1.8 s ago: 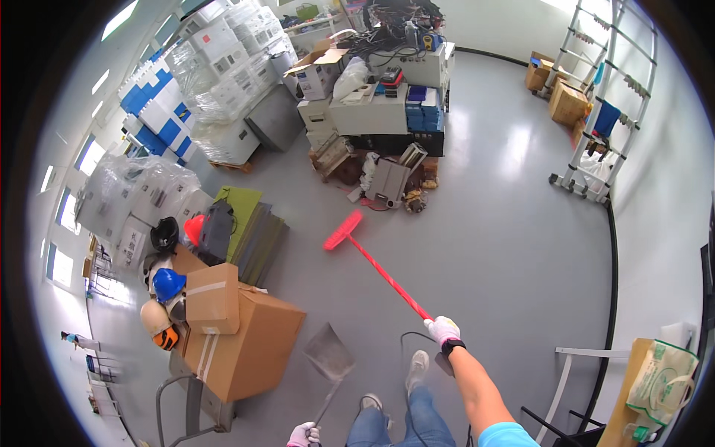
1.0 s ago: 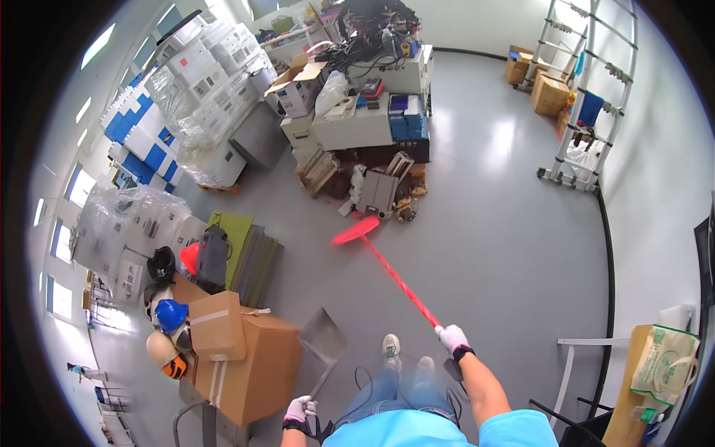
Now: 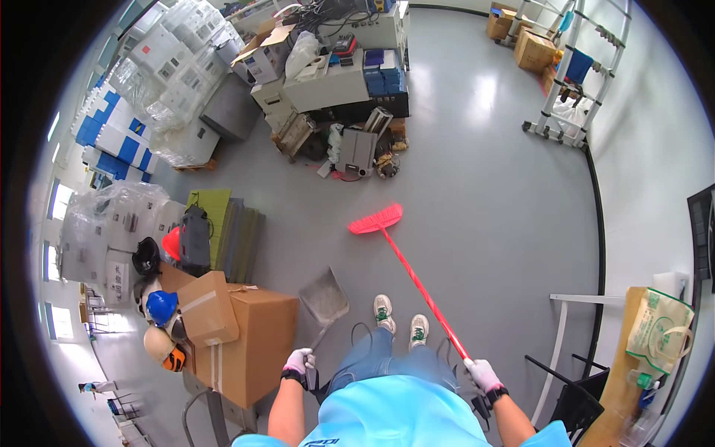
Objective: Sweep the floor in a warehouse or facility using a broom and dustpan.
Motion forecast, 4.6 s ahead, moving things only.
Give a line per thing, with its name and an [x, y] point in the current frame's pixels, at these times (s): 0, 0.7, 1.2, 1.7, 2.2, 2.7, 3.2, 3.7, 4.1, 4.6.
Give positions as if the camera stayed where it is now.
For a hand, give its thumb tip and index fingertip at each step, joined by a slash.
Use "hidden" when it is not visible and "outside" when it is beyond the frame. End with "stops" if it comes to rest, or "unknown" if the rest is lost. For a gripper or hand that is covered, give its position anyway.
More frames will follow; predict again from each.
red broom: [417, 280] [428, 258] [335, 294] [365, 277] [316, 286] [375, 277] [398, 297] [383, 265] [337, 244] [335, 252]
gray long-handled dustpan: [324, 305] [346, 254] [345, 257] [337, 254] [331, 256] [357, 244] [362, 248] [339, 251] [326, 253] [317, 253]
left hand: [309, 348]/[307, 350] [311, 273]/[315, 274] [320, 266]/[319, 269] [308, 268]/[311, 272] [309, 272]/[307, 272] [297, 272]/[295, 274] [305, 274]/[305, 275] [315, 263]/[316, 262] [325, 268]/[323, 273] [320, 269]/[322, 276]
right hand: [467, 359]/[468, 371] [405, 353]/[399, 366] [322, 408]/[316, 425] [338, 389]/[343, 397] [317, 415]/[321, 416] [330, 393]/[331, 400] [345, 391]/[345, 398] [350, 372]/[348, 382] [333, 317]/[344, 310] [340, 324]/[350, 317]

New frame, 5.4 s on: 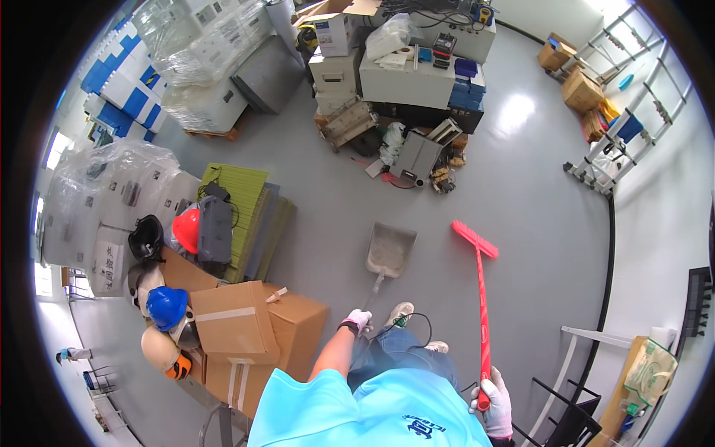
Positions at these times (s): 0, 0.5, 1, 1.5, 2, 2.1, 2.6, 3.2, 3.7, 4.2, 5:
left hand: [370, 312]/[369, 316] [374, 301]/[369, 302] [349, 336]/[346, 339] [368, 300]/[366, 307] [355, 325]/[349, 319] [355, 325]/[355, 325] [356, 319]/[354, 319] [379, 305]/[376, 308] [358, 328]/[351, 324] [360, 331]/[353, 326] [350, 343]/[346, 344]
right hand: [488, 380]/[490, 365] [487, 381]/[489, 367] [486, 381]/[490, 366] [483, 383]/[488, 369] [482, 386]/[486, 373] [482, 386]/[487, 372] [483, 385]/[488, 372] [482, 388]/[486, 374] [484, 393]/[488, 380] stops

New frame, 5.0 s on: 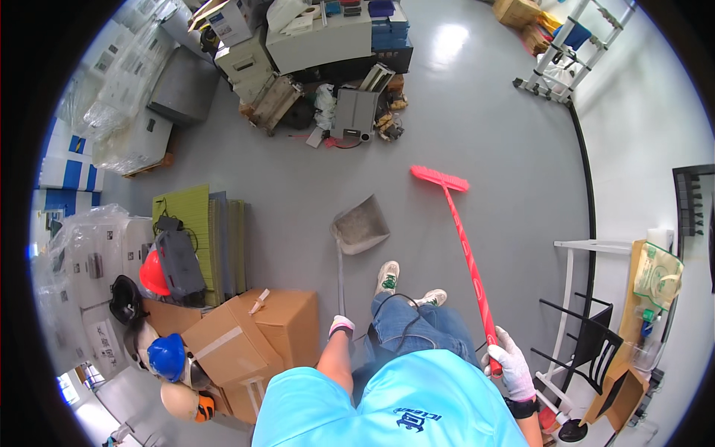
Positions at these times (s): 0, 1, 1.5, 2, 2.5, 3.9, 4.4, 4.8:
red broom: [469, 257] [470, 255] [473, 260] [475, 262] [474, 265] [478, 275] [479, 275] [469, 258]
gray long-handled dustpan: [356, 231] [370, 195] [374, 189] [378, 190] [364, 192] [360, 218] [361, 275] [373, 294]
left hand: [346, 325]/[343, 326] [353, 307]/[345, 308] [362, 303]/[355, 305] [367, 310]/[360, 310] [375, 307]/[371, 309] [373, 313]/[367, 318] [355, 358]/[349, 362] [356, 361]/[352, 364]
right hand: [494, 348]/[498, 329] [496, 385]/[497, 386] [499, 382]/[500, 384] [499, 384]/[501, 384] [496, 383]/[498, 384] [496, 381]/[497, 381] [493, 358]/[496, 352] [498, 350]/[501, 347]

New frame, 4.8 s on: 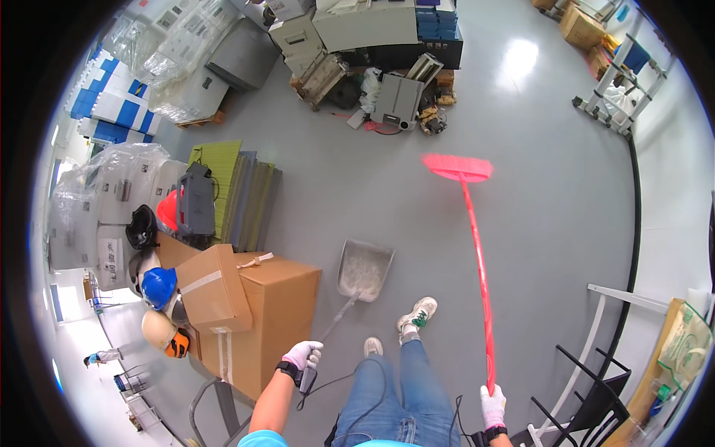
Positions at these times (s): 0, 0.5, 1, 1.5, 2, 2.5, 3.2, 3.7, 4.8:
red broom: [483, 268] [420, 285] [404, 347] [433, 339] [425, 387] outside outside outside outside
gray long-handled dustpan: [362, 277] [361, 289] [357, 302] [344, 348] [336, 397] [340, 441] outside outside outside
left hand: [321, 342]/[316, 344] [320, 333]/[314, 337] [319, 331]/[315, 336] [322, 382]/[317, 386] [308, 418]/[301, 421] outside outside outside outside
right hand: [486, 384]/[491, 382] [460, 383]/[463, 388] outside [439, 415]/[447, 413] outside/[427, 445] outside outside outside outside

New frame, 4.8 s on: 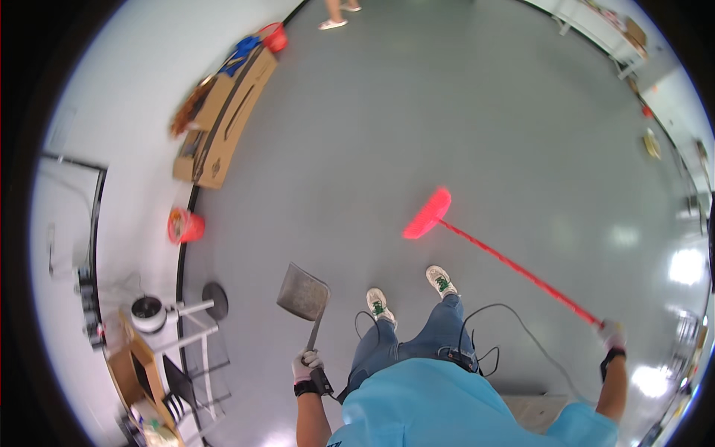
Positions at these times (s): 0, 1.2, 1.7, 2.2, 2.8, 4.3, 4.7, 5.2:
red broom: [503, 258] [464, 227] [489, 126] [476, 141] [480, 51] [477, 4] outside outside
gray long-handled dustpan: [306, 298] [329, 205] [330, 137] [360, 92] [384, 35] outside outside outside
left hand: [306, 344]/[308, 348] [298, 247]/[301, 251] [305, 167]/[302, 170] [339, 107]/[334, 108] [362, 47]/[359, 46] outside outside outside
right hand: [595, 325]/[601, 329] [457, 320]/[454, 330] [495, 193]/[494, 205] [483, 217]/[476, 228] [495, 87]/[491, 94] [496, 16]/[495, 20] outside outside

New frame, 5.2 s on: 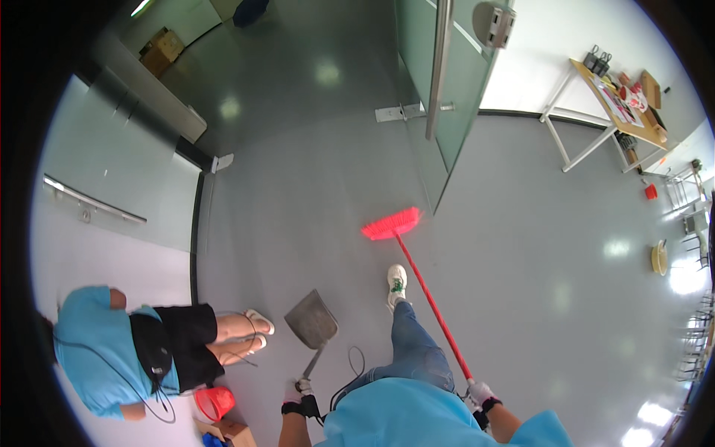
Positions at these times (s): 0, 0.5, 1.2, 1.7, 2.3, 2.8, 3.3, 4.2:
red broom: [427, 293] [382, 165] [368, 157] [353, 114] [344, 68] stops
gray long-handled dustpan: [313, 325] [292, 258] [275, 174] [251, 133] [259, 122] [258, 104] [265, 97] [277, 84]
left hand: [299, 373]/[304, 376] [279, 306]/[284, 308] [247, 206]/[245, 208] [234, 162]/[233, 163] [244, 136]/[241, 136] [248, 117]/[246, 117] [244, 110]/[243, 109] [253, 94]/[250, 93]
right hand: [470, 375]/[468, 387] [434, 220]/[439, 236] [400, 214]/[404, 228] [378, 153]/[381, 166] [370, 83]/[373, 90] [368, 76]/[373, 79] [363, 73]/[369, 77] [353, 80]/[358, 88]

